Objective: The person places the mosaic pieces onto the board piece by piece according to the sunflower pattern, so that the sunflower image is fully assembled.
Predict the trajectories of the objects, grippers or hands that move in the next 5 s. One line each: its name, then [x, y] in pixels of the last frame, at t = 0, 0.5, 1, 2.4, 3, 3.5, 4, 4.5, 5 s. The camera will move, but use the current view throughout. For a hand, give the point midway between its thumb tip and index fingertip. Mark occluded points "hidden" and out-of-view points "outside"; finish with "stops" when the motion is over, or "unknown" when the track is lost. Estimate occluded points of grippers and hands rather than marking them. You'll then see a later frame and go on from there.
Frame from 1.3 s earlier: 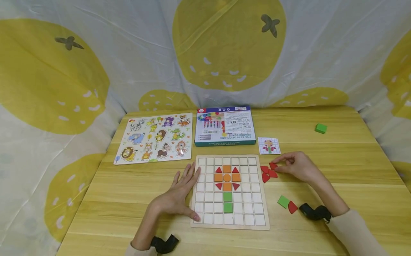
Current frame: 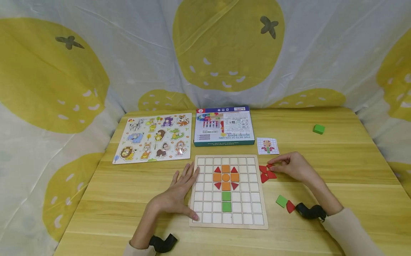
red quarter-circle mosaic piece: [270, 166] [272, 166] [272, 167] [237, 197] stops
red quarter-circle mosaic piece: [271, 176] [271, 176] [271, 176] [271, 176] [271, 175] [270, 175] [272, 173] [273, 171] [246, 189]
right hand: [266, 167] [269, 167] [270, 169] [233, 198] [240, 190] [266, 175] [266, 177] [266, 174] [241, 192]

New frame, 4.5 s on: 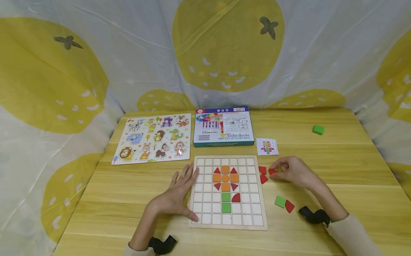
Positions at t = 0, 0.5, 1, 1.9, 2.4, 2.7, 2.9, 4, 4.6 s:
red quarter-circle mosaic piece: [272, 171] [246, 190] [245, 196] stops
right hand: [266, 175] [241, 192] [240, 196] [240, 199] [238, 199] [239, 200] [239, 199] [259, 173] [260, 175]

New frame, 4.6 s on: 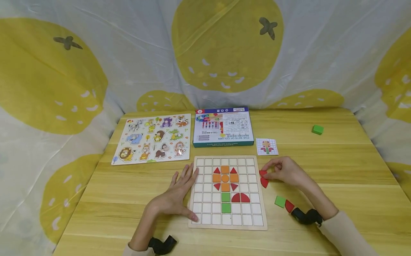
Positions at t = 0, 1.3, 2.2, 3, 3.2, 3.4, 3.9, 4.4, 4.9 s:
red quarter-circle mosaic piece: [263, 174] [268, 173] [268, 173] [238, 209] stops
right hand: [260, 175] [265, 174] [263, 175] [231, 211] stops

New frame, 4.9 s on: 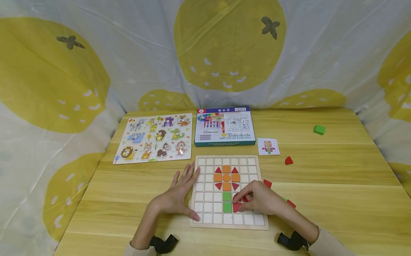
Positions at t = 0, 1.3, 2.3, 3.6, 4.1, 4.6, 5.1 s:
green square mosaic piece: [284, 198] [278, 187] [275, 179] [234, 212] [228, 219] stops
red quarter-circle mosaic piece: [292, 203] [283, 195] stops
right hand: [231, 208] [275, 189] [275, 181] [232, 214] [227, 223] [222, 222] [222, 222]

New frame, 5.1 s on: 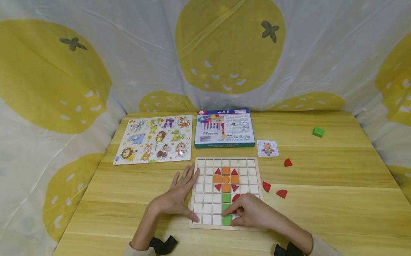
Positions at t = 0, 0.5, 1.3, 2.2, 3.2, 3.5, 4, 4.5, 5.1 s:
red quarter-circle mosaic piece: [288, 163] [288, 163] [288, 164] [286, 165] [247, 178] [222, 198] [217, 197] stops
right hand: [221, 223] [249, 184] [286, 166] [281, 167] [242, 180] [216, 199] [211, 198] stops

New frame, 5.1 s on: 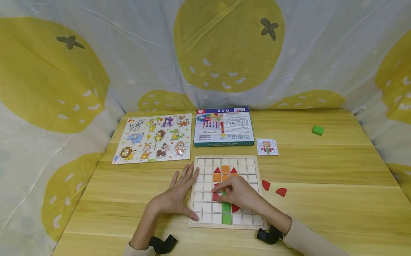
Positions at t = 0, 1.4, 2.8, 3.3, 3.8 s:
red quarter-circle mosaic piece: [266, 185] [266, 185] [270, 180] [258, 175] [211, 196]
right hand: [210, 197] [262, 185] [267, 182] [254, 178] [208, 198]

